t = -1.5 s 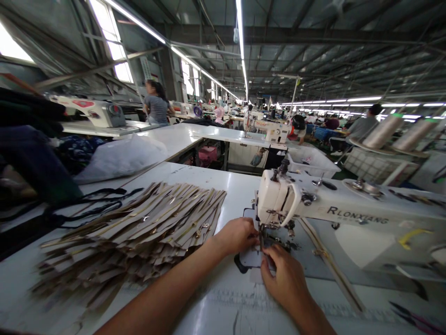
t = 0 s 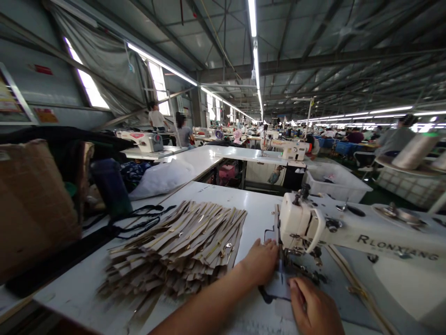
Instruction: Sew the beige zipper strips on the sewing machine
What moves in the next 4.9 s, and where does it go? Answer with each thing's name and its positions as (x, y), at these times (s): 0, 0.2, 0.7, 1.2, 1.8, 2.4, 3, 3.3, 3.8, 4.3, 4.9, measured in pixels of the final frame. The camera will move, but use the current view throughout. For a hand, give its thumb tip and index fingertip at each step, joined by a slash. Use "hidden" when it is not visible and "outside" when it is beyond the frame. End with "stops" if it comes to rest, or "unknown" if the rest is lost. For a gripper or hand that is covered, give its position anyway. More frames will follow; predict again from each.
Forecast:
beige zipper strip: (277, 233) (276, 250) (279, 272) (306, 311) (295, 328) outside outside outside stops
left hand: (277, 263)/(280, 253) (281, 299)/(282, 278) (283, 286)/(295, 289) (303, 311)/(304, 308) (290, 272)/(278, 276) (285, 272)/(288, 273) (286, 271)/(288, 276) (286, 270)/(288, 275) (286, 270)/(288, 274) (287, 271)/(291, 269) (286, 272)/(293, 275)
right hand: (294, 286)/(290, 291) (305, 282)/(298, 283) (319, 278)/(309, 278) (321, 278)/(310, 278) (294, 279)/(290, 278) (293, 281)/(287, 275) (293, 281)/(286, 276) (292, 281)/(285, 276) (292, 278)/(286, 275) (292, 276)/(286, 276) (300, 310)/(290, 297)

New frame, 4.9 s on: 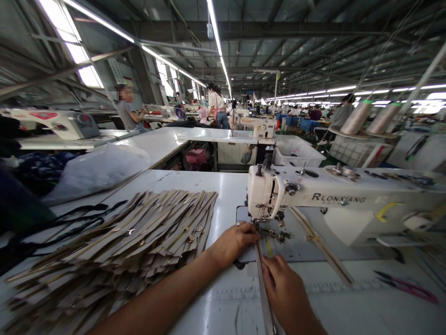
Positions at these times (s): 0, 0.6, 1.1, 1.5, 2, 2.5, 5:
beige zipper strip: (264, 291) (263, 287) (257, 273) (256, 273) (245, 260) (236, 261) hidden
left hand: (256, 241)/(263, 241) (255, 245)/(260, 245) (252, 240)/(255, 242) (252, 240)/(254, 243) (241, 244)/(245, 243) (230, 231)/(233, 235) unknown
right hand: (269, 267)/(261, 259) (268, 251)/(258, 251) (262, 245)/(258, 248) (262, 246)/(256, 246) (256, 254)/(246, 249) (258, 252)/(248, 252) unknown

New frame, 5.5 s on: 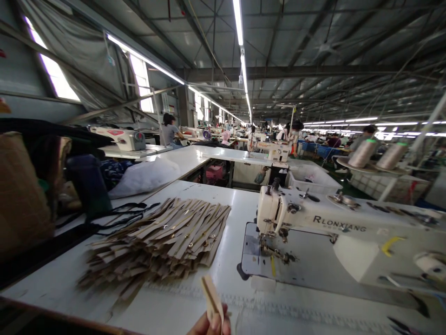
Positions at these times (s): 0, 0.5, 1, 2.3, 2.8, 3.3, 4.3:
beige zipper strip: hidden (251, 262) (256, 260) (261, 249) stops

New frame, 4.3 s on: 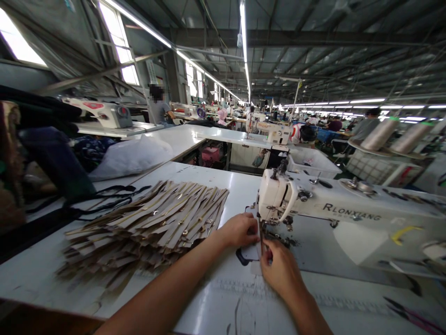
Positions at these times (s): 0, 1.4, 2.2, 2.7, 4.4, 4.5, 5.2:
beige zipper strip: (261, 233) (260, 229) (260, 222) (258, 216) (266, 280) (267, 280) (272, 294)
left hand: (258, 238)/(258, 233) (258, 240)/(259, 240) (259, 235)/(259, 233) (256, 237)/(258, 237) (265, 240)/(256, 239) (263, 239)/(257, 240) (259, 237)/(263, 244)
right hand: (269, 253)/(262, 242) (268, 249)/(262, 241) (268, 251)/(263, 242) (269, 251)/(263, 241) (264, 244)/(264, 241) (264, 244)/(262, 240) (269, 247)/(263, 240)

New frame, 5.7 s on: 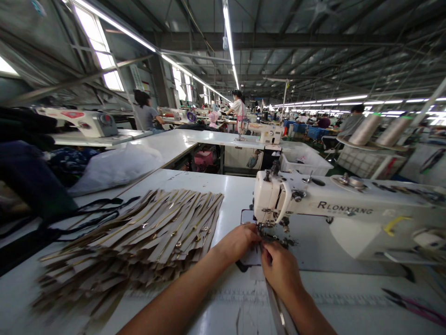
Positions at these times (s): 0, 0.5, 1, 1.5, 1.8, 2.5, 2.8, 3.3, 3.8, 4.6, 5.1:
beige zipper strip: (275, 300) (269, 298) (269, 300) (267, 297) (266, 293) (267, 290) (264, 283) (261, 272) (261, 268) (250, 261) (214, 217)
left hand: (259, 242)/(262, 249) (259, 240)/(262, 246) (259, 244)/(261, 248) (259, 243)/(263, 249) (260, 242)/(261, 249) (256, 242)/(257, 244) (255, 241)/(255, 245) (254, 240)/(255, 245) (253, 243)/(249, 244) (242, 248)/(243, 248) (202, 220)/(203, 221)
right hand: (267, 251)/(261, 247) (266, 250)/(259, 244) (266, 250)/(260, 244) (268, 258)/(262, 248) (274, 276)/(265, 265) (269, 259)/(259, 259) (266, 250)/(259, 246) (265, 252)/(259, 241) (266, 251)/(261, 246) (261, 259)/(252, 248) (210, 229)/(206, 236)

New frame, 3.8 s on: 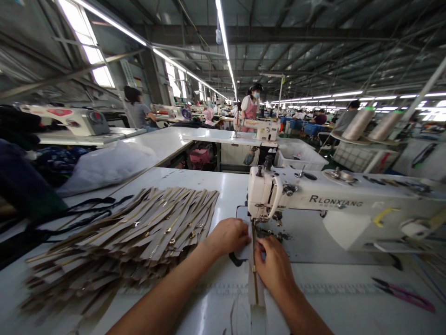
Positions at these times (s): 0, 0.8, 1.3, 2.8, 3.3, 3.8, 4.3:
beige zipper strip: (256, 262) (245, 255) (207, 214) hidden hidden hidden hidden
black fabric strip: (87, 212) (87, 212) (87, 212) (186, 199) (183, 216) stops
left hand: (248, 239)/(244, 240) (237, 244)/(238, 243) (194, 217)/(196, 218) outside (120, 215)/(112, 220) (126, 218)/(119, 222) (122, 217)/(114, 221)
right hand: (260, 246)/(255, 241) (255, 254)/(246, 244) (203, 226)/(199, 233) unknown

